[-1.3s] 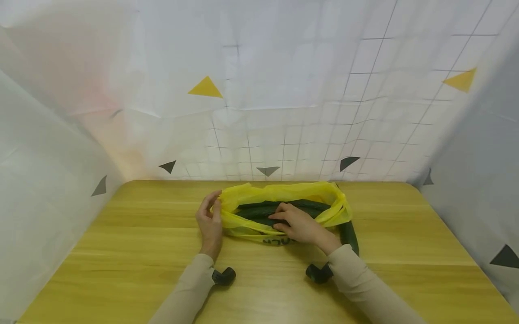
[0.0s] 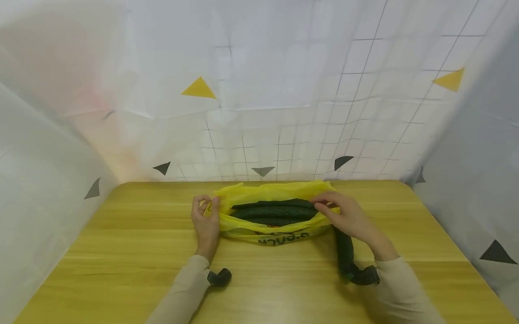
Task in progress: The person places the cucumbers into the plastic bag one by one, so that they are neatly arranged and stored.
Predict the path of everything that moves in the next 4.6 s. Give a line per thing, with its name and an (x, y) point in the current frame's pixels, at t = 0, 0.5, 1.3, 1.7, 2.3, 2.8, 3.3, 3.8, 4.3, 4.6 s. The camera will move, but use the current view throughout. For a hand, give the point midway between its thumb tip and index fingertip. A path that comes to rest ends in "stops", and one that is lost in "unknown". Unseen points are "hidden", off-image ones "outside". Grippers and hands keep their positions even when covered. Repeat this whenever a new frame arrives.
dark green cucumber: (342, 232) (342, 232) (342, 232) (344, 234) (344, 234) (344, 233) (350, 229) (353, 220) (357, 208) (360, 197)
right hand: (319, 205) (363, 202) (349, 228) (346, 227) (344, 226) (346, 225) (353, 223) (357, 216) (361, 203) (365, 195)

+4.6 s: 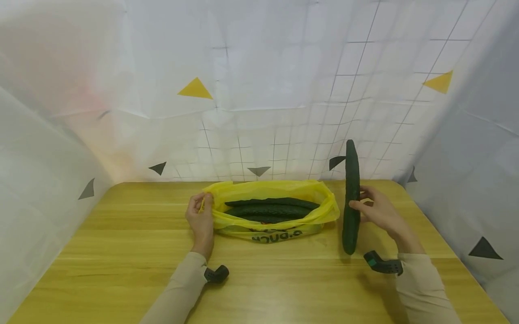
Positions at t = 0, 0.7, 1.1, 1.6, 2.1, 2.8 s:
dark green cucumber: (353, 196) (360, 172) (362, 165) (354, 166) (341, 166) (318, 171)
right hand: (358, 194) (361, 179) (358, 176) (349, 176) (342, 175) (327, 181)

